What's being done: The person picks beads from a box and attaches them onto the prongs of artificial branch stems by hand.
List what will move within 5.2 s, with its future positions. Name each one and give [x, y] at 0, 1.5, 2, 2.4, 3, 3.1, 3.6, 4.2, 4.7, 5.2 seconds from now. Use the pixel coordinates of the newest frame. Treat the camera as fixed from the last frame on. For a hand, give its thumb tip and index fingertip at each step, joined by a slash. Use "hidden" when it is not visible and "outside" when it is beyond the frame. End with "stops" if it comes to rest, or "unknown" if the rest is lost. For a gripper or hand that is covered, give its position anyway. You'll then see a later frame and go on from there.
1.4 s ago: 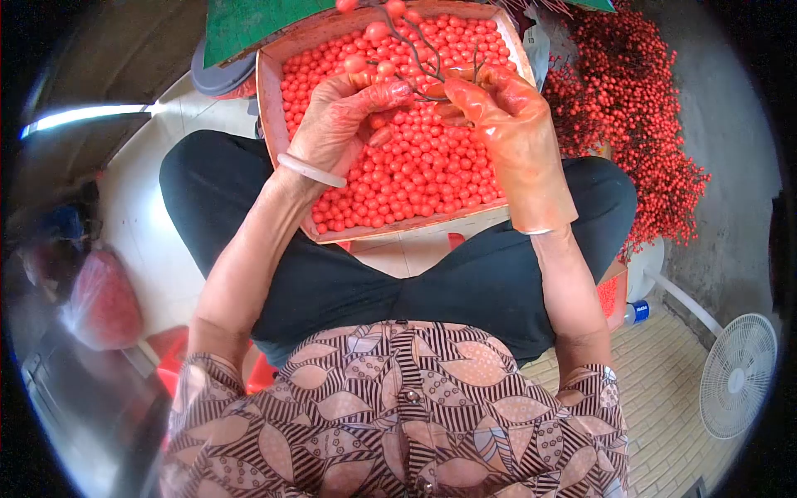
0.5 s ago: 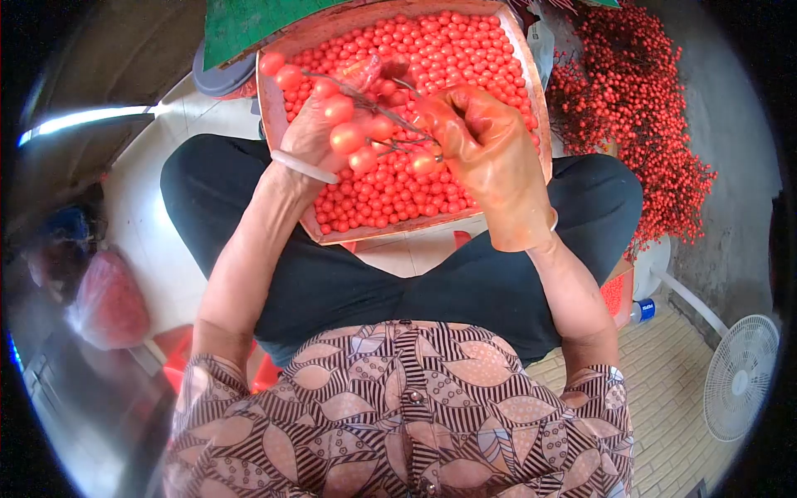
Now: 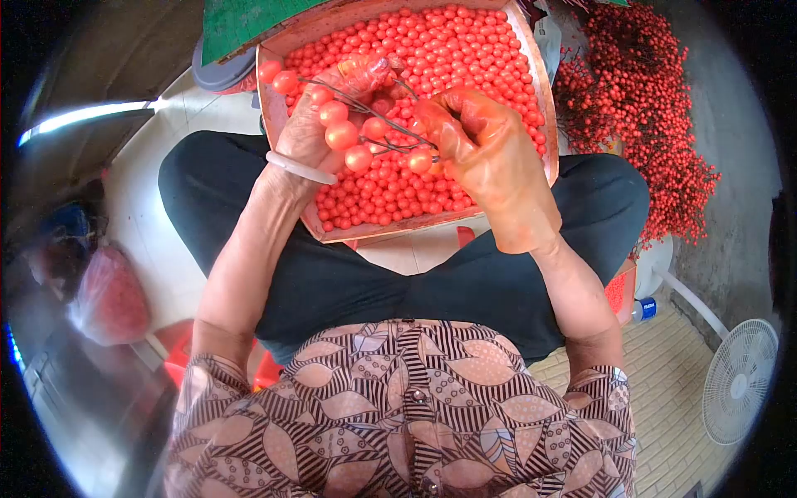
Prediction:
branch stem full of red beads: [364, 115] [377, 128] [374, 112] [373, 96] [346, 121] [343, 124] [348, 180] [313, 108] [323, 107] [422, 38]
left hand: [318, 78]/[376, 73] [360, 77]/[404, 83] [353, 70]/[385, 57] [338, 51]/[357, 34] [310, 85]/[352, 57] [340, 83]/[369, 65] [373, 98]/[381, 79] [325, 92]/[338, 58] [327, 86]/[335, 56] [363, 86]/[390, 95]
right hand: [425, 120]/[440, 130] [417, 136]/[423, 134] [412, 102]/[414, 117] [412, 105]/[403, 115] [416, 111]/[422, 122] [416, 117]/[423, 125] [417, 133]/[427, 138] [423, 108]/[397, 118] [424, 114]/[390, 121] [463, 77]/[466, 76]

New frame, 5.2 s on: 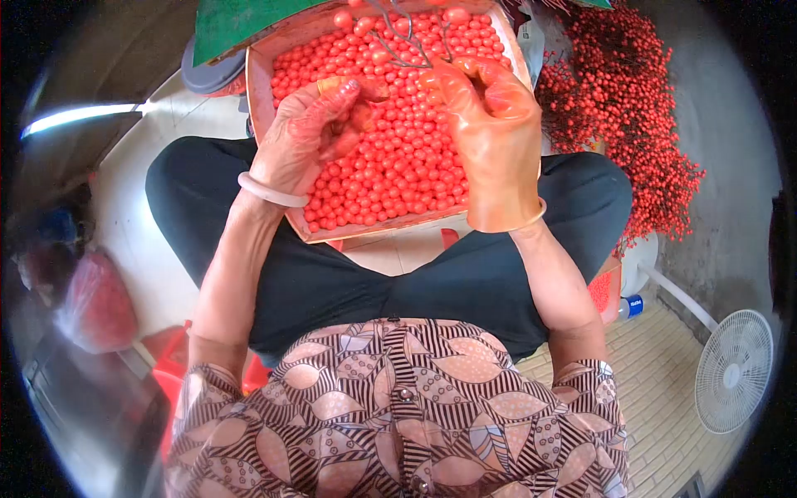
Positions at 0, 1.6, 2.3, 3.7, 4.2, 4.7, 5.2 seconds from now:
branch stem full of red beads: [408, 40] [662, 113] [581, 216] hidden hidden hidden hidden
dark pronged branch stem: hidden hidden hidden outside outside [400, 15] [448, 66]
left hand: [351, 86]/[376, 95] [348, 101]/[352, 74] [364, 117]/[368, 102] outside/[370, 11] [390, 16]/[400, 26] [410, 81]/[417, 82] [424, 156]/[429, 151]
right hand: [447, 76]/[450, 76] [659, 169]/[660, 166] [572, 232]/[572, 232] outside outside [426, 49]/[414, 48] [483, 5]/[461, 2]

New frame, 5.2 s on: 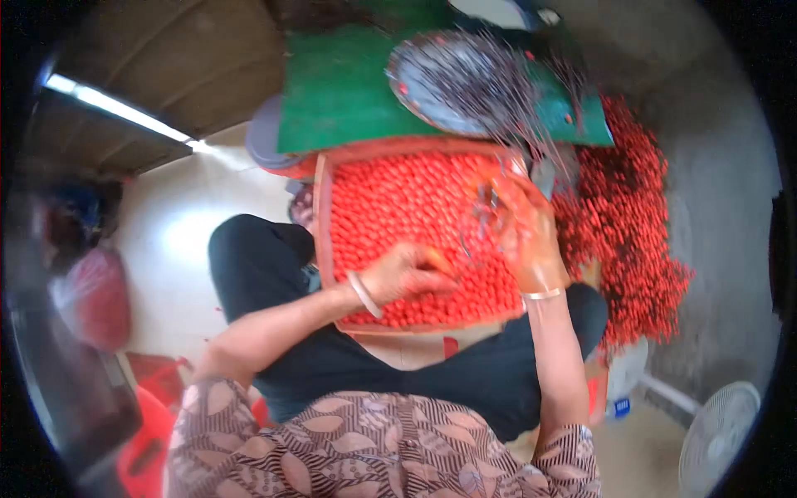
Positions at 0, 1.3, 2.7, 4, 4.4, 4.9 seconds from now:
dark pronged branch stem: [477, 227] [454, 271] [475, 283] [463, 284] stops
left hand: [448, 285]/[451, 280] [424, 205]/[429, 198] [414, 198]/[429, 197] [424, 214]/[430, 204] [429, 225]/[431, 217] [431, 224]/[432, 214]
right hand: [509, 183]/[494, 173] [449, 221]/[447, 229] [450, 221]/[443, 230] [443, 233]/[439, 239] [449, 227]/[454, 233] [446, 236]/[451, 242]

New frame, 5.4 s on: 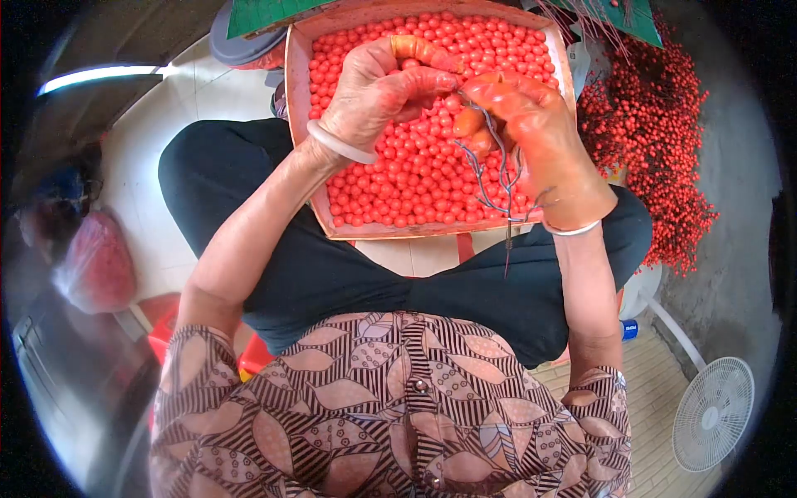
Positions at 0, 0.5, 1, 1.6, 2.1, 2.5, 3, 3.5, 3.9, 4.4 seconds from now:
dark pronged branch stem: [496, 162] [479, 155] [493, 176] [485, 193] [481, 153] [461, 139] [474, 137] [462, 122] [438, 126] [476, 128]
handful of red beads: [415, 105] [401, 93] [406, 100] [412, 112] [399, 94] [390, 81] [387, 81] [388, 81] [384, 80] [389, 87]
left hand: [438, 76]/[448, 64] [425, 61]/[436, 48] [435, 77]/[443, 62] [439, 92]/[447, 79] [435, 70]/[444, 60] [417, 45]/[422, 40] [413, 49]/[427, 38] [414, 52]/[429, 44] [411, 45]/[421, 40] [414, 56]/[427, 48]
right hand: [484, 87]/[467, 104] [475, 99]/[457, 110] [471, 100]/[472, 114] [470, 115]/[483, 115] [493, 86]/[469, 92] [472, 108]/[451, 109] [470, 97]/[462, 104] [483, 98]/[461, 99] [466, 124]/[436, 120] [471, 94]/[457, 98]

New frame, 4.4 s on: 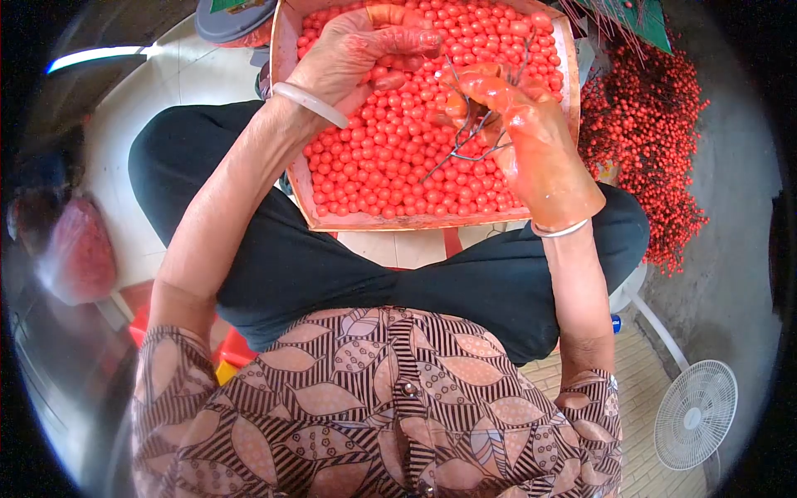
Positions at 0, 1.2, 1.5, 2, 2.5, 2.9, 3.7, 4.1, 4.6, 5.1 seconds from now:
dark pronged branch stem: [483, 118] [498, 103] [496, 96] [510, 94] [472, 133] [463, 118] [473, 106] [466, 107] [475, 118] [473, 83]
handful of red beads: [386, 67] [407, 87] [412, 68] [387, 69] [385, 90] [384, 78] [380, 94] [384, 98] [387, 99] [385, 89]
left hand: [417, 34]/[431, 28] [442, 54]/[457, 43] [441, 34]/[454, 27] [424, 22]/[436, 15] [438, 46]/[455, 45] [433, 40]/[445, 38] [434, 53]/[448, 57] [436, 65]/[446, 61] [434, 58]/[440, 59] [434, 61]/[437, 59]
right hand: [480, 80]/[464, 84] [479, 70]/[476, 75] [492, 59]/[481, 59] [532, 48]/[516, 46] [464, 84]/[456, 107] [462, 87]/[455, 96] [480, 90]/[487, 105] [476, 92]/[483, 102] [479, 87]/[477, 100] [497, 64]/[488, 64]

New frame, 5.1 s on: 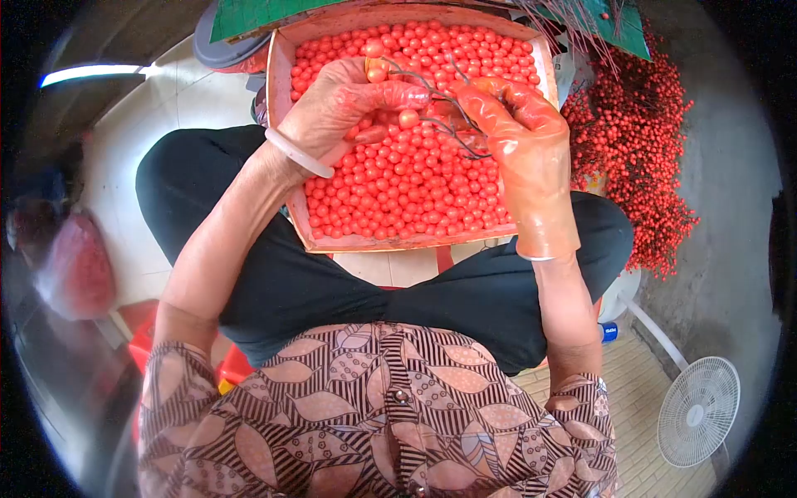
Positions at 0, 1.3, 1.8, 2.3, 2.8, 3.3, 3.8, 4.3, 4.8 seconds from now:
dark pronged branch stem: [451, 112] [439, 139] [441, 130] [433, 146] [424, 161] [426, 164] [424, 153] [431, 157] [434, 117]
handful of red beads: [371, 122] hidden [394, 120] [390, 105] [387, 115] [388, 121] [389, 127] [388, 131] [367, 101]
left hand: [414, 94]/[418, 91] [411, 95]/[437, 86] [406, 87]/[440, 71] [415, 67]/[430, 61] [415, 81]/[431, 74] [418, 89]/[431, 81] [420, 93]/[431, 82] [419, 96]/[429, 88] [388, 52]/[408, 50]
right hand: [472, 93]/[464, 93] [464, 117]/[447, 131] [463, 107]/[458, 125] [454, 117]/[458, 133] [448, 128]/[459, 137] [449, 132]/[457, 140] [449, 124]/[458, 134] [447, 125]/[459, 146] [479, 111]/[448, 118]

